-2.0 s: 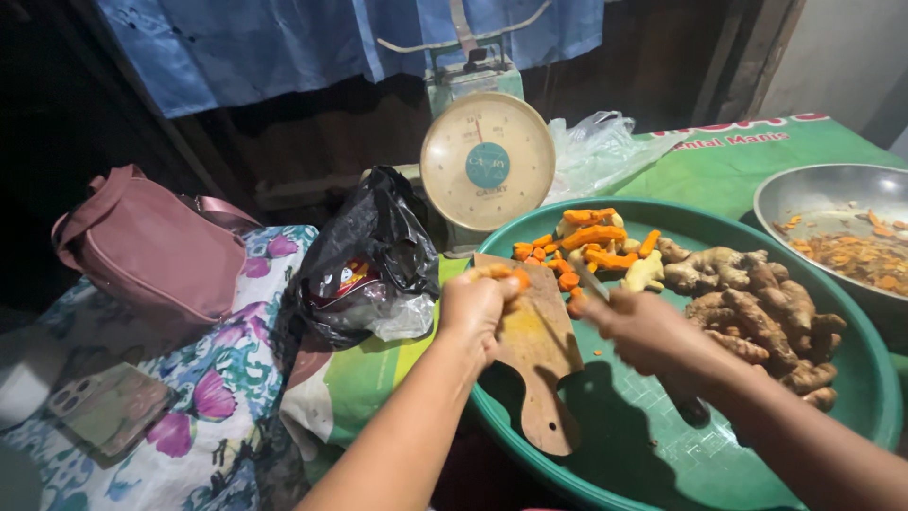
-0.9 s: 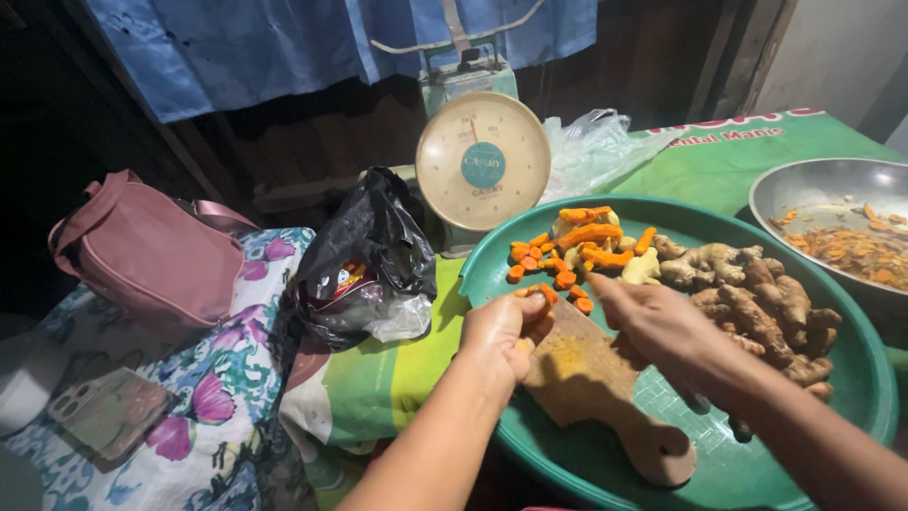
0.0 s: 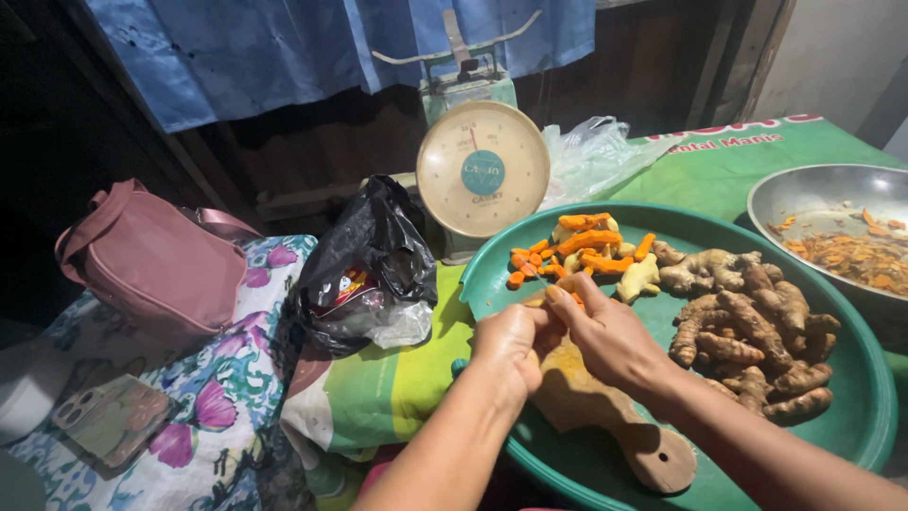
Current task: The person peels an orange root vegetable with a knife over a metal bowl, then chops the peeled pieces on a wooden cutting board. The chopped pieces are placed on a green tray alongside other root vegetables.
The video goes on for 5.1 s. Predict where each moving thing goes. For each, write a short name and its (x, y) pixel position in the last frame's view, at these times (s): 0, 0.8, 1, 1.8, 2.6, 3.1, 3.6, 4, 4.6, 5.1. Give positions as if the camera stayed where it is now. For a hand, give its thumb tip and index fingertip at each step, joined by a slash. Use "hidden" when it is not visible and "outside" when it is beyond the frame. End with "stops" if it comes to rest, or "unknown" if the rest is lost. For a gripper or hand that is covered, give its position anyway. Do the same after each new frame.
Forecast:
kitchen knife with dark handle: hidden (601, 334) (601, 335) (581, 330) (569, 312) (606, 351) (611, 364) (611, 365) (601, 354) (591, 346)
peeled orange turmeric root: (550, 299) (535, 310) (531, 314) (540, 304) (546, 317) (549, 326) (541, 328) (541, 327) (543, 311) (540, 307)
left hand: (553, 312)/(554, 303) (533, 311)/(532, 301) (530, 316)/(530, 310) (542, 315)/(542, 305) (560, 335)/(565, 322) (551, 326)/(551, 314) (541, 334)/(539, 321) (543, 333)/(541, 320) (543, 321)/(541, 306) (547, 320)/(548, 312)
right hand: (558, 293)/(559, 293) (580, 292)/(580, 317) (581, 301)/(581, 330) (560, 314)/(554, 293) (562, 295)/(563, 313) (584, 295)/(579, 333) (588, 314)/(589, 340) (588, 317)/(581, 349) (579, 307)/(576, 345) (558, 306)/(557, 309)

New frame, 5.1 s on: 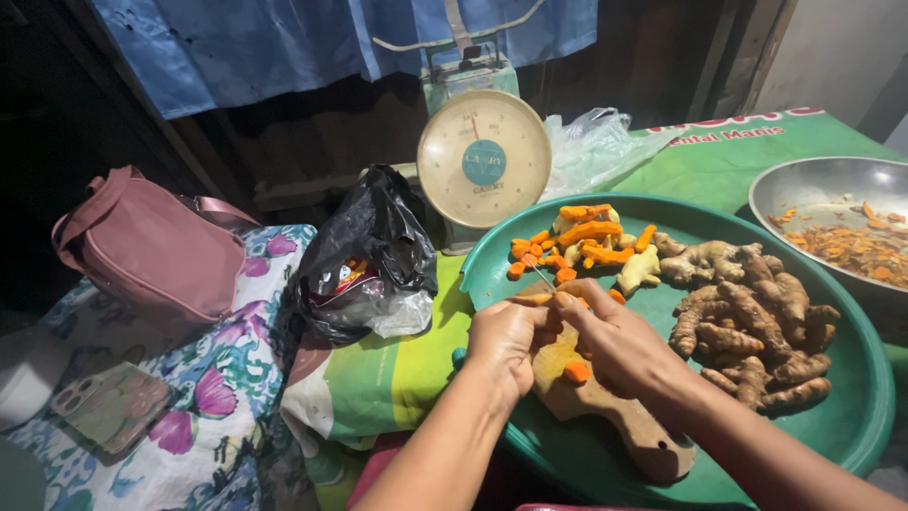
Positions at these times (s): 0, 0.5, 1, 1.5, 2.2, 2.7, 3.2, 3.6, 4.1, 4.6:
kitchen knife with dark handle: (593, 338) (603, 339) (616, 354) (638, 335) (627, 364) (621, 364) (601, 349) (612, 361) (622, 344) (626, 345)
peeled orange turmeric root: (542, 299) (551, 315) (537, 315) (531, 321) (565, 317) (560, 318) (560, 325) (561, 332) (551, 337) hidden
bunch of orange turmeric slices: (576, 372) (576, 372) (576, 372) (576, 372) (576, 372) (576, 372) (576, 372) (576, 372) (576, 372) (585, 350)
left hand: (548, 312)/(549, 304) (572, 320)/(572, 311) (539, 317)/(537, 310) (531, 325)/(527, 316) (572, 323)/(571, 319) (570, 328)/(572, 317) (566, 339)/(567, 323) (586, 341)/(584, 335) (556, 349)/(545, 323) (579, 376)/(556, 337)
right hand: (560, 298)/(559, 301) (575, 293)/(574, 320) (588, 300)/(576, 325) (614, 285)/(602, 305) (608, 323)/(592, 329) (593, 323)/(586, 304) (579, 314)/(583, 336) (586, 311)/(588, 348) (586, 338)/(587, 337) (585, 387)/(588, 346)

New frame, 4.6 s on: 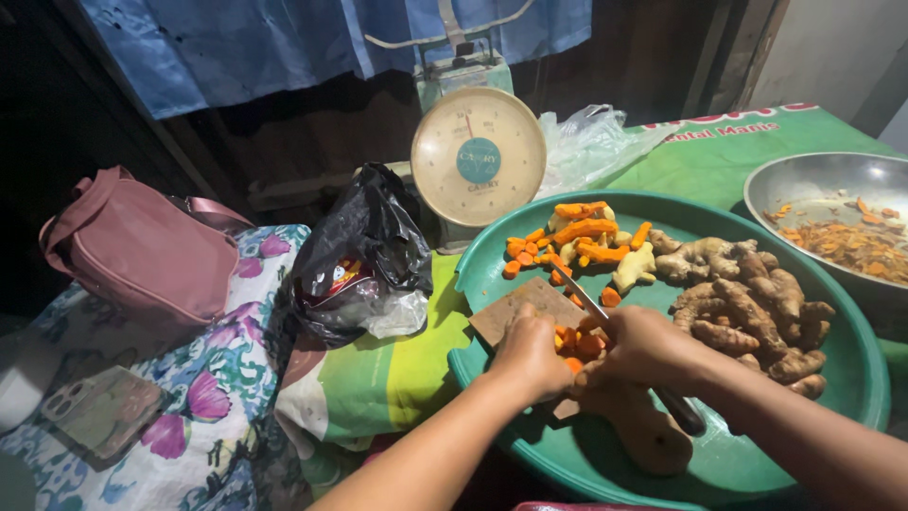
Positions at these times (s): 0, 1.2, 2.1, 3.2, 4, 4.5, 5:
wooden cutting board: (582, 378) (582, 378) (581, 375) (564, 348) (819, 218) (842, 239) (834, 231)
kitchen knife with dark handle: (621, 338) (574, 247) (611, 327) (637, 306) (826, 319) (826, 322) (715, 292)
bunch of orange turmeric slices: (580, 345) (536, 253) (543, 257) stops
left hand: (575, 370)/(551, 331) (533, 243)/(539, 239) (522, 297)/(506, 288) (478, 282)/(483, 275) (551, 303)/(543, 291) (556, 307)/(547, 294) (551, 314)/(543, 306)
right hand: (581, 381)/(583, 339) (552, 261)/(550, 255) (593, 353)/(596, 338) (586, 316)/(615, 328) (820, 266)/(803, 270) (828, 290)/(815, 291) (669, 269)/(659, 264)

